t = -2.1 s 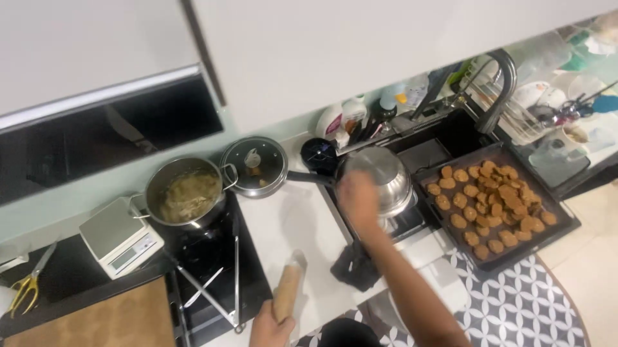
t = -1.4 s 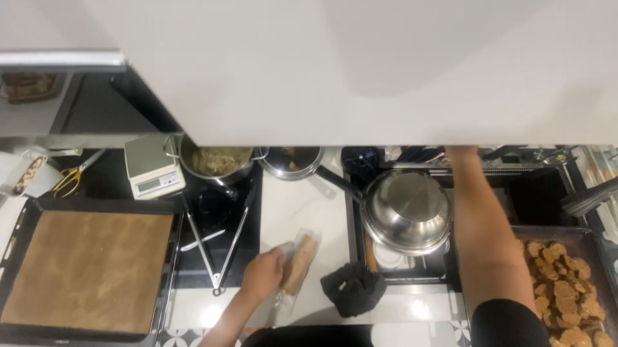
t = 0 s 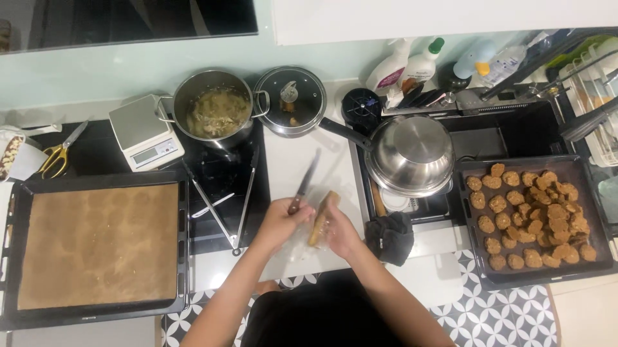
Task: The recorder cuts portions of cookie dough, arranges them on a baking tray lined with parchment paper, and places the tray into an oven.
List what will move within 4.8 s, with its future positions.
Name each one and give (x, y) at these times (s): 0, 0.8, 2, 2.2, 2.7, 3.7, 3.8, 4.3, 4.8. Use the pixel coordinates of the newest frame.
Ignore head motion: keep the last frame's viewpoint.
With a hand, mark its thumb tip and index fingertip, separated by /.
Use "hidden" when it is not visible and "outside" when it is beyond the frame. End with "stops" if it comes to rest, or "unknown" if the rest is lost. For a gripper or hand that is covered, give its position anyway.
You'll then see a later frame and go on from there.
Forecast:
cookie dough log: (323, 219) (383, 212) (311, 224) stops
wooden-handled knife: (304, 183) (256, 194) (295, 231) stops
clear plastic wrap: (307, 236) (315, 213) stops
left hand: (309, 211)/(310, 211) (259, 215)/(245, 214) (294, 249)/(283, 253) stops
right hand: (331, 201)/(318, 206) (373, 216)/(368, 191) (302, 233)/(304, 212) (301, 232)/(303, 212) (306, 203)/(312, 206) (308, 203)/(314, 207) stops

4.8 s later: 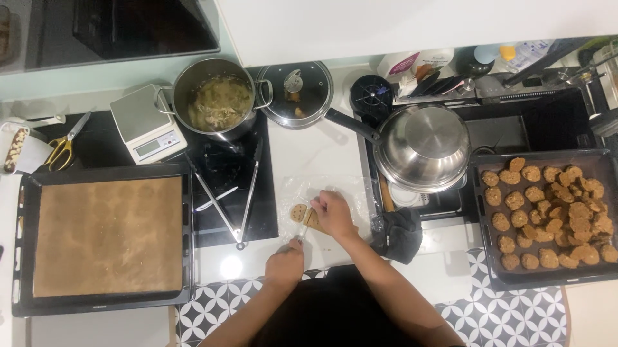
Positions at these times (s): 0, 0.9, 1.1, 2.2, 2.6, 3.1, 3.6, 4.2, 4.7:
wooden-handled knife: (304, 227) (309, 232) (308, 232) (312, 234) (311, 232) (311, 233) (315, 234) stops
left hand: (302, 247)/(293, 251) (306, 254)/(298, 258) (306, 252)/(297, 258) (310, 257)/(300, 261) (310, 257)/(300, 260) (310, 255)/(300, 257) (314, 258)/(304, 262) (310, 263)/(303, 257) (315, 256)/(307, 259)
right hand: (312, 202)/(324, 207) (318, 204)/(327, 207) (317, 205)/(327, 208) (322, 206)/(330, 209) (321, 206)/(329, 210) (321, 204)/(330, 209) (326, 208)/(333, 211) stops

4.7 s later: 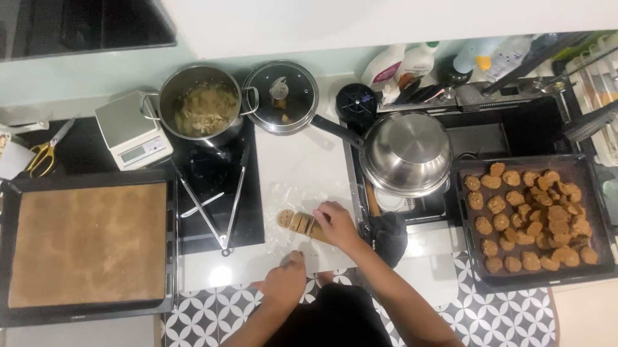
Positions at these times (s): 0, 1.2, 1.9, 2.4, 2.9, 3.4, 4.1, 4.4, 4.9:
wooden-handled knife: (304, 238) (308, 237) (310, 241) (311, 241) stops
left hand: (302, 262)/(294, 265) (303, 263)/(297, 261) (309, 262)/(300, 268) (305, 267)/(300, 263) (313, 264)/(304, 268) (308, 266)/(302, 263) (316, 266)/(306, 270) stops
right hand: (315, 213)/(320, 216) (318, 213)/(322, 216) (320, 215)/(325, 219) (322, 215)/(325, 217) (325, 214)/(332, 218) (324, 214)/(328, 217) (328, 215)/(335, 221) stops

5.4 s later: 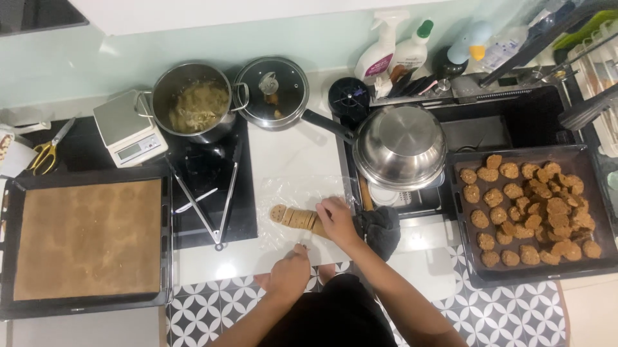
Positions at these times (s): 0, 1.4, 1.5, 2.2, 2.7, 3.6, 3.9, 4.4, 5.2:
cookie dough log: (299, 219) (300, 215) (301, 217) (299, 216) (298, 216) (295, 207) stops
left hand: (305, 256)/(297, 256) (311, 255)/(301, 259) (312, 257)/(302, 261) (313, 258)/(305, 261) (309, 259)/(306, 256) (287, 250)/(285, 247) (291, 246)/(288, 239) (291, 260)/(287, 256) (300, 258)/(291, 259)
right hand: (318, 205)/(323, 209) (325, 206)/(329, 211) (324, 209)/(331, 216) (324, 209)/(332, 211) (325, 208)/(333, 212) (324, 244)/(328, 221) (322, 241)/(330, 222) (310, 240)/(321, 220) (315, 239)/(321, 223)

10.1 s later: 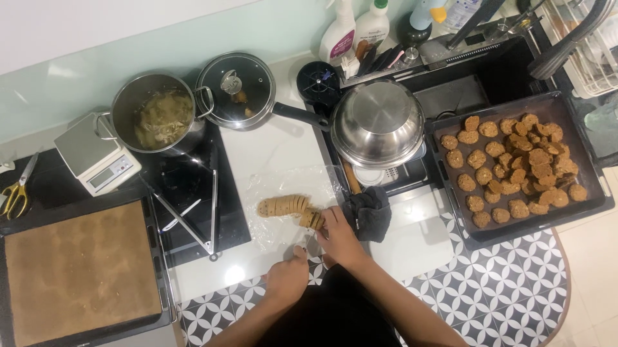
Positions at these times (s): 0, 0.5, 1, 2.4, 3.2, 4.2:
wooden-handled knife: (309, 234) (308, 233) (310, 234) (312, 230) (252, 208) (249, 223)
stack of cookie dough slices: (312, 220) (311, 218) (313, 219) (311, 215) (311, 219) (21, 307)
left hand: (300, 266)/(296, 259) (300, 265)/(296, 259) (308, 260)/(299, 259) (301, 259)/(296, 255) (274, 235)/(260, 234) (20, 331)/outside
right hand: (317, 232)/(320, 217) (318, 231)/(318, 208) (319, 234)/(324, 212) (319, 230)/(322, 213) (307, 224)/(312, 208) (25, 302)/(30, 294)

